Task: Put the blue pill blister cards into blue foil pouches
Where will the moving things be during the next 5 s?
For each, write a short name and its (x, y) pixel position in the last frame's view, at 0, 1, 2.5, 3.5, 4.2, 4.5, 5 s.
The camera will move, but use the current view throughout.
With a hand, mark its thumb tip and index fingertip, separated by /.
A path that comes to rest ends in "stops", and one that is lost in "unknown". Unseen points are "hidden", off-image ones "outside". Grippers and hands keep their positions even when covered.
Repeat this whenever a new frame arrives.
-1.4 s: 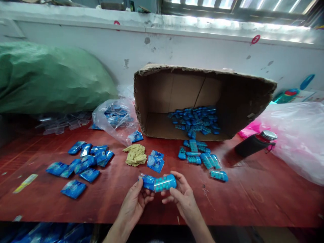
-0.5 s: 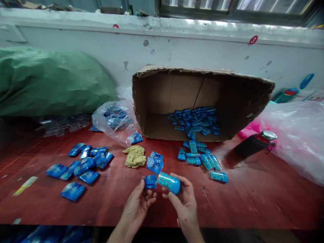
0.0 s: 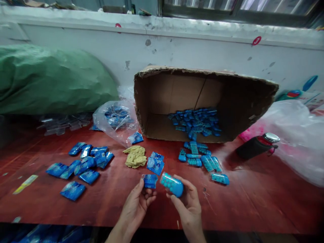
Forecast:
blue pill blister card: (172, 184) (168, 189) (167, 185) (171, 176) (171, 176) (166, 176) (163, 186)
right hand: (172, 196)/(178, 181) (169, 201)/(175, 185) (169, 194)/(174, 180) (180, 185)/(180, 172) (162, 182)/(161, 174) (169, 181)/(167, 172) (167, 194)/(162, 181)

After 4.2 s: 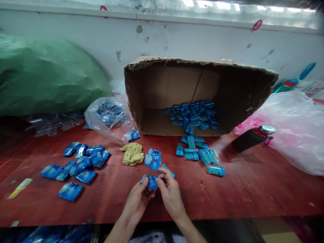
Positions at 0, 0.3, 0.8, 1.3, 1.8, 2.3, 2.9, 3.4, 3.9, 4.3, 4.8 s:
blue foil pouch: (151, 182) (149, 179) (149, 178) (148, 177) (147, 179) (145, 178) (146, 175) (147, 177) stops
blue pill blister card: (169, 171) (164, 172) (160, 183) (162, 181) (160, 185) (158, 187) (163, 180) (160, 184) (159, 184) (155, 185) (156, 185)
left hand: (150, 178)/(150, 181) (146, 178)/(147, 182) (145, 176)/(146, 181) (144, 176)/(146, 179) (144, 175)/(145, 175) (142, 175)/(142, 175) (145, 175)/(147, 174) (145, 175)/(147, 174) (147, 175)/(148, 176) (151, 178)/(153, 175) (153, 177)/(153, 179)
right hand: (160, 178)/(159, 170) (167, 176)/(165, 168) (165, 190)/(160, 178) (165, 187)/(160, 174) (164, 192)/(159, 180) (162, 195)/(156, 184) (165, 188)/(164, 178) (164, 192)/(160, 184) (161, 192)/(157, 183) (160, 190)/(157, 180) (160, 192)/(159, 182)

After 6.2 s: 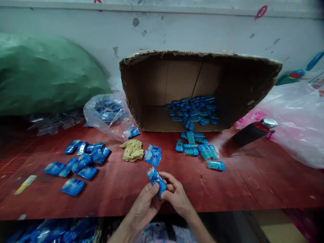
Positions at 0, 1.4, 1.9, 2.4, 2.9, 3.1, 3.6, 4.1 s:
blue foil pouch: (157, 181) (97, 151) stops
blue foil pouch: (153, 158) (153, 158) (153, 158) (152, 155) (148, 166) (151, 166) (159, 164) (170, 161)
left hand: (159, 183)/(165, 182) (135, 156)/(128, 146) unknown
right hand: (161, 195)/(158, 174) (143, 159)/(143, 145) (136, 154)/(134, 151) (157, 159)/(154, 158) (154, 162)/(155, 167) (156, 162)/(157, 168) (159, 163)/(157, 169) (164, 159)/(162, 167)

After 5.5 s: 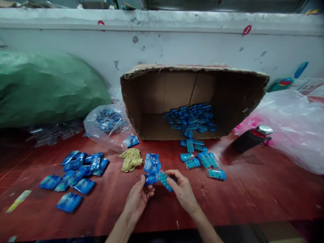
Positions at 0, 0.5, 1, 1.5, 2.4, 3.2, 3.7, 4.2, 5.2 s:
blue foil pouch: (151, 179) (151, 180) (150, 180) (150, 182) (154, 184) (155, 187) (157, 189) (131, 177) (100, 181)
blue pill blister card: (166, 180) (165, 184) (165, 188) (165, 190) (163, 190) (160, 194) hidden hidden hidden
left hand: (147, 177)/(148, 179) (148, 177)/(150, 180) (148, 177)/(148, 178) (148, 178)/(148, 178) (152, 181)/(151, 179) (155, 187)/(158, 181) (158, 188)/(161, 187) (128, 177)/(135, 176) (145, 175)/(143, 170)
right hand: (168, 178)/(165, 174) (167, 182)/(163, 179) (166, 183)/(163, 180) (165, 183)/(163, 181) (164, 183)/(162, 181) (162, 200)/(160, 175) (161, 198)/(157, 178) (160, 194)/(156, 179) (156, 169)/(156, 160)

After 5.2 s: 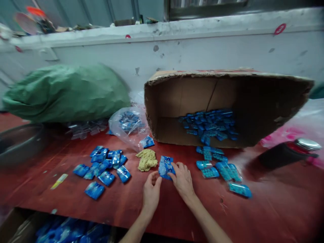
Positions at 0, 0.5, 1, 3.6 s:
heap of blue blister cards: (210, 126) (210, 126) (210, 126) (209, 136)
left hand: (159, 176)/(157, 172) (153, 163)/(153, 158) (164, 161)/(161, 153) (186, 147)/(183, 143)
right hand: (170, 172)/(170, 163) (150, 167)/(145, 161) (208, 144)/(206, 145) (179, 121)/(180, 118)

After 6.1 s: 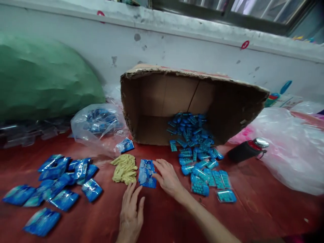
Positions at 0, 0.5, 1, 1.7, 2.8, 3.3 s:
blue foil pouch: (147, 178) (147, 178) (156, 183) (142, 206) (142, 219) (142, 211)
left hand: (141, 198)/(142, 185) (128, 167)/(128, 159) (142, 194)/(139, 185) (145, 196)/(144, 193) (147, 196)/(146, 197) (147, 192)/(148, 195)
right hand: (153, 173)/(152, 161) (131, 184)/(129, 171) (151, 183)/(152, 182) (149, 196)/(152, 204) (149, 200)/(149, 199) (152, 190)/(151, 199)

